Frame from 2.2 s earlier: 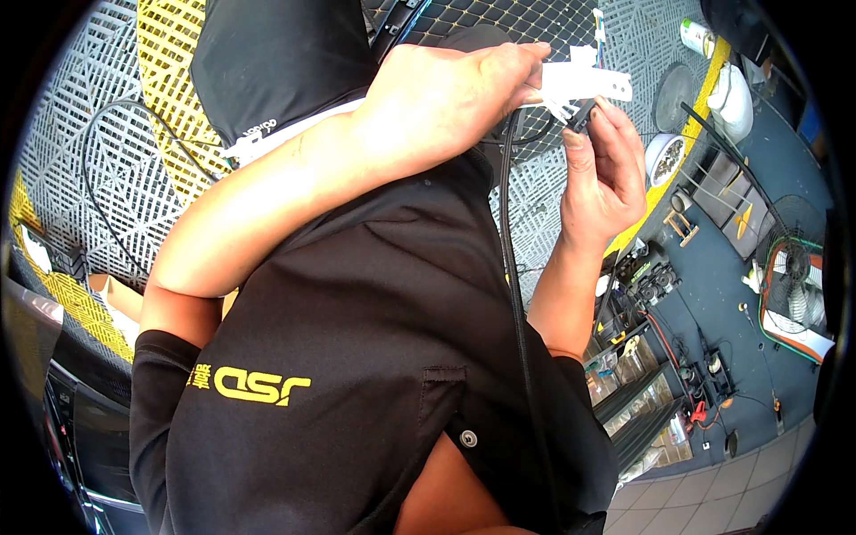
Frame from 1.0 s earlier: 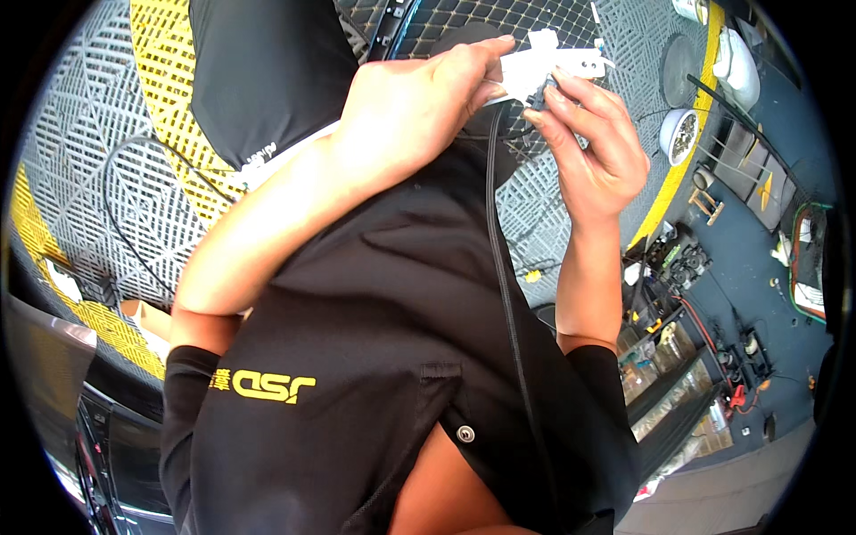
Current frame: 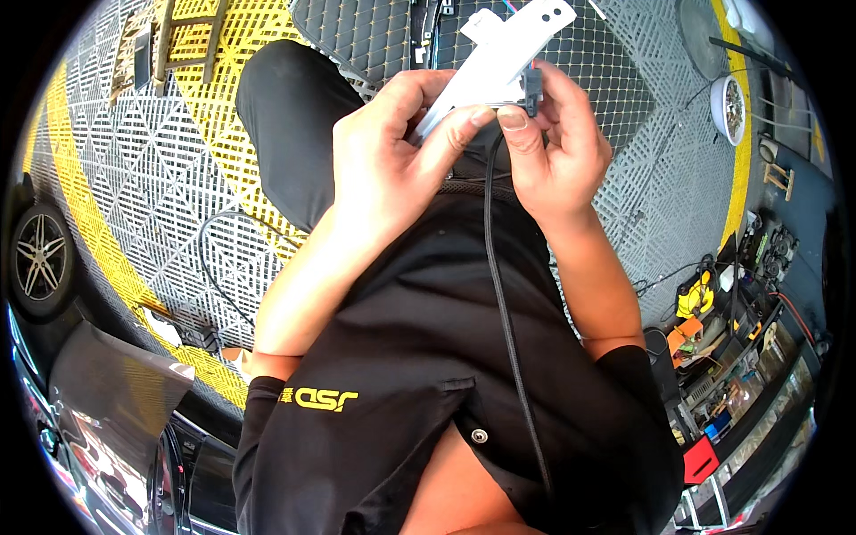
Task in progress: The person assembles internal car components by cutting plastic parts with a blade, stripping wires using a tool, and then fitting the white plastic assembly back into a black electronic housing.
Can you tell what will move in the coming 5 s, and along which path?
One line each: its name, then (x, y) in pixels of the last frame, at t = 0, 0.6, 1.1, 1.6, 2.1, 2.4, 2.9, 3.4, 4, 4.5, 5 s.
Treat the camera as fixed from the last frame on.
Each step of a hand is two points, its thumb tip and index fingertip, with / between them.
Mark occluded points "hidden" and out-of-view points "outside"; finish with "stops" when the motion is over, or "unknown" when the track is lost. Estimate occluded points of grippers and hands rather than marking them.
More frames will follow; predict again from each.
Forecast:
long white plastic light strip with wired connector: (481, 78) (483, 74) (500, 84) (478, 73) (417, 154) (463, 58) (464, 59) (466, 82) (358, 135) (331, 142) (318, 151)
left hand: (486, 115)/(457, 89) (487, 112)/(463, 82) (500, 126)/(474, 100) (491, 106)/(468, 106) (458, 78)/(476, 88) (469, 84)/(468, 93) (466, 86)/(459, 99) (468, 105)/(480, 116) (323, 50)/(385, 103) (296, 55)/(365, 42) (287, 32)/(336, 43)
right hand: (493, 109)/(527, 64) (523, 106)/(515, 55) (553, 98)/(510, 60) (533, 96)/(497, 62) (516, 71)/(478, 52) (522, 72)/(480, 52) (518, 79)/(483, 55) (534, 110)/(490, 82) (492, 131)/(462, 84) (681, 436)/(696, 406) (623, 208)/(638, 178)

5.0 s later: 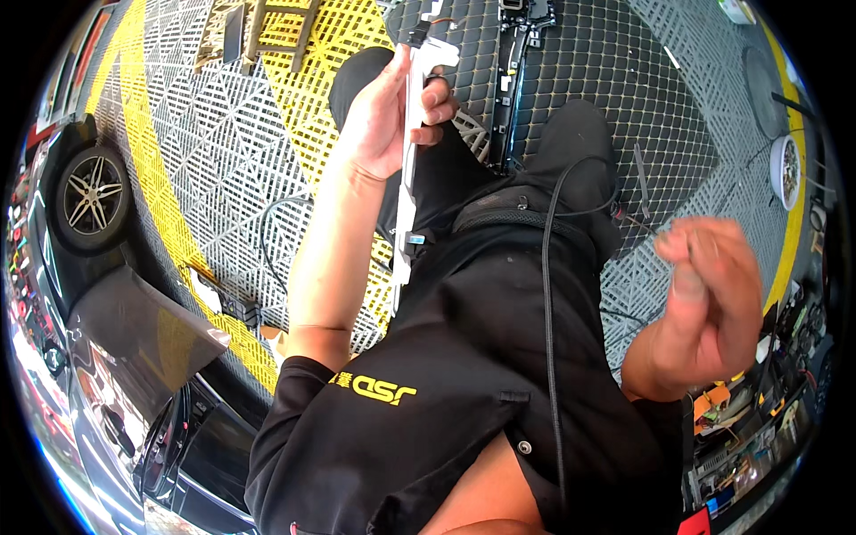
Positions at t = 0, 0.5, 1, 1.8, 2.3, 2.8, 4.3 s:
long white plastic light strip with wired connector: (409, 163) (431, 163) (470, 188) (428, 205) (272, 122) hidden hidden
left hand: (391, 46)/(436, 66) (439, 50)/(479, 81) (516, 108)/(528, 135) (445, 89)/(483, 85) unknown
right hand: (672, 257)/(687, 234) (637, 171)/(639, 146) (548, 125)/(536, 105) (476, 58)/(464, 60) unknown

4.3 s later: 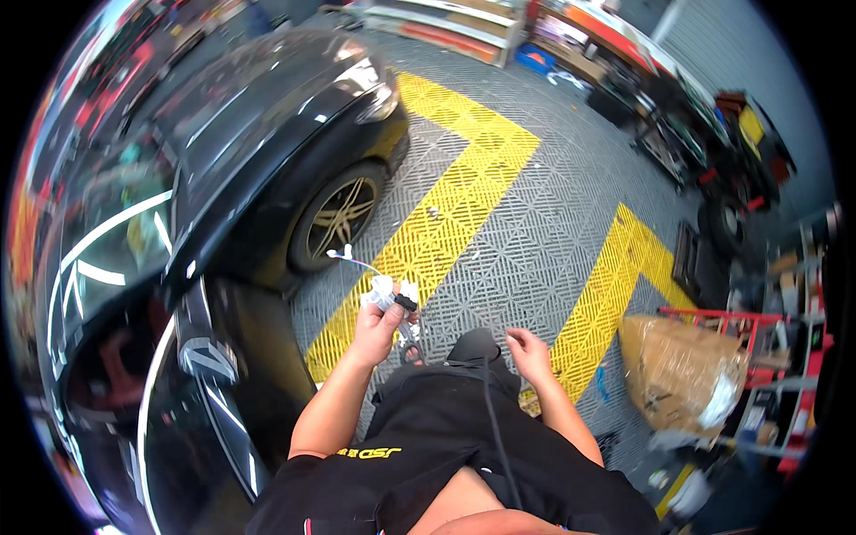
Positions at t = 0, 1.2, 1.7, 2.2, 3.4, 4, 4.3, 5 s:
long white plastic light strip with wired connector: (388, 297) (577, 64) (582, 91) (587, 209) outside outside outside outside
left hand: (398, 308)/(411, 296) (564, 46)/(571, 67) (574, 71)/(575, 93) (591, 178)/(586, 211) outside outside outside outside
right hand: (510, 342)/(511, 335) (344, 339)/(342, 345) (400, 329)/(400, 334) (368, 378)/(367, 378) outside outside outside outside

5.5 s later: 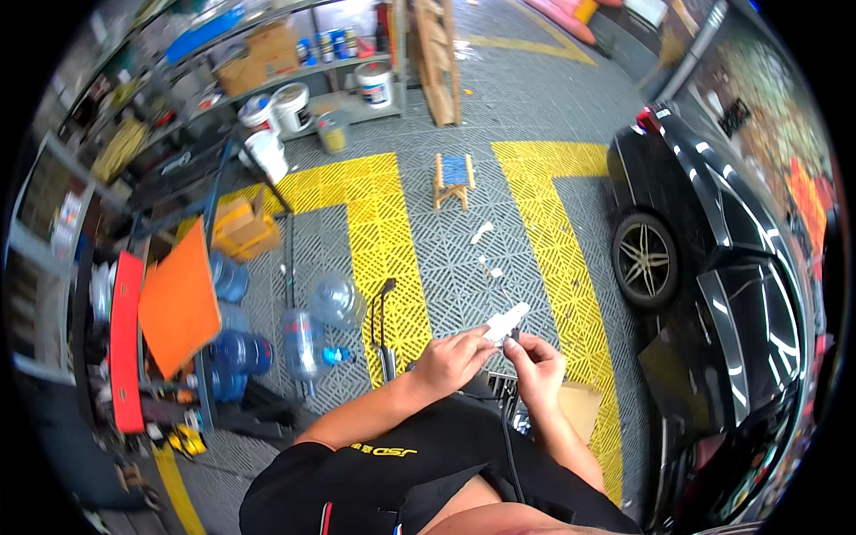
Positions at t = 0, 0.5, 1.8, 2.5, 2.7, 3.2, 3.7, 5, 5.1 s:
long white plastic light strip with wired connector: (500, 328) (545, 131) (611, 40) (650, 56) (660, 59) (682, 73) (703, 89) (711, 79) (711, 79)
left hand: (488, 354)/(482, 344) (538, 145)/(538, 137) (610, 45)/(612, 43) (647, 56)/(648, 58) (657, 59)/(657, 61) (679, 74)/(679, 76) (702, 88)/(702, 91) (710, 74)/(707, 75) (710, 74)/(707, 73)
right hand: (507, 347)/(507, 340) (554, 141)/(556, 140) (616, 43)/(616, 44) (652, 56)/(653, 58) (663, 59)/(664, 61) (684, 73)/(685, 74) (703, 89)/(705, 91) (729, 102)/(731, 104) (729, 100)/(730, 102)

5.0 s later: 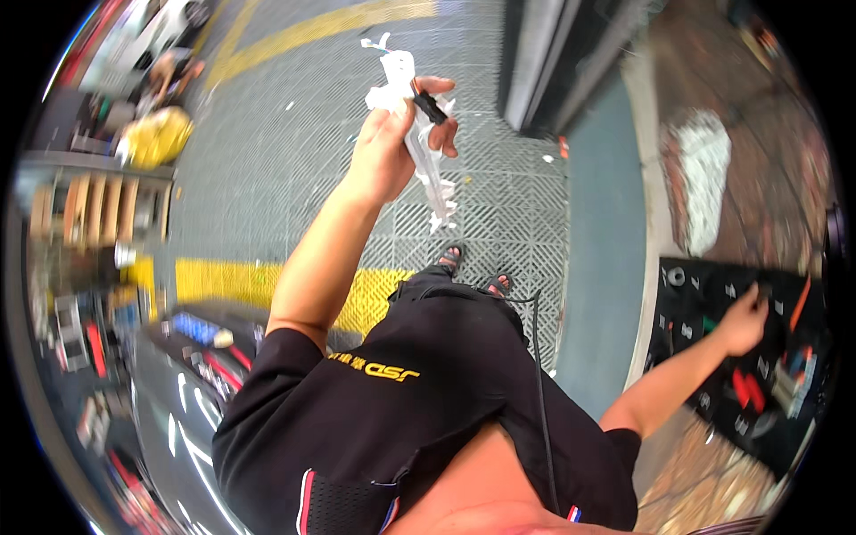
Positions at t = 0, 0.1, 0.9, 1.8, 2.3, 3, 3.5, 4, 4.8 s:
long white plastic light strip with wired connector: (420, 150) (373, 177) (252, 240) (153, 275) (132, 259) (115, 251) (115, 247) (116, 269) (104, 308)
black-handled wire stripper pliers: hidden hidden (492, 143) (158, 206) (121, 222) (109, 220) (112, 227) (114, 251) (101, 305)
left hand: (397, 100)/(450, 82) (311, 135)/(373, 96) (165, 249)/(192, 179) (124, 254)/(136, 238) (113, 246)/(121, 238) (103, 238)/(109, 233) (105, 239)/(110, 236) (109, 264)/(112, 262) (102, 314)/(104, 309)
right hand: (758, 287)/(764, 298) (764, 279)/(771, 290) (468, 147)/(454, 129) (162, 211)/(159, 210) (118, 207)/(112, 220) (107, 211)/(104, 219) (112, 220)/(109, 224) (114, 247)/(111, 249) (99, 303)/(99, 309)

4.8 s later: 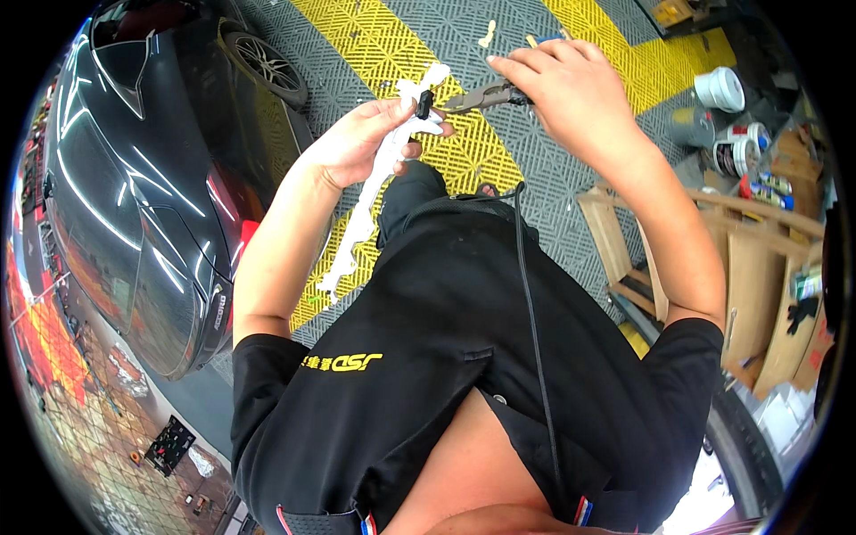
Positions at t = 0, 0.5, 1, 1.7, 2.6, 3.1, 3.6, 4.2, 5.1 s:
long white plastic light strip with wired connector: (376, 177) (327, 0) outside hidden hidden hidden hidden hidden hidden
black-handled wire stripper pliers: (492, 96) outside outside hidden hidden hidden hidden hidden hidden
left hand: (407, 93)/(437, 111) outside outside unknown
right hand: (538, 80)/(505, 55) outside outside unknown

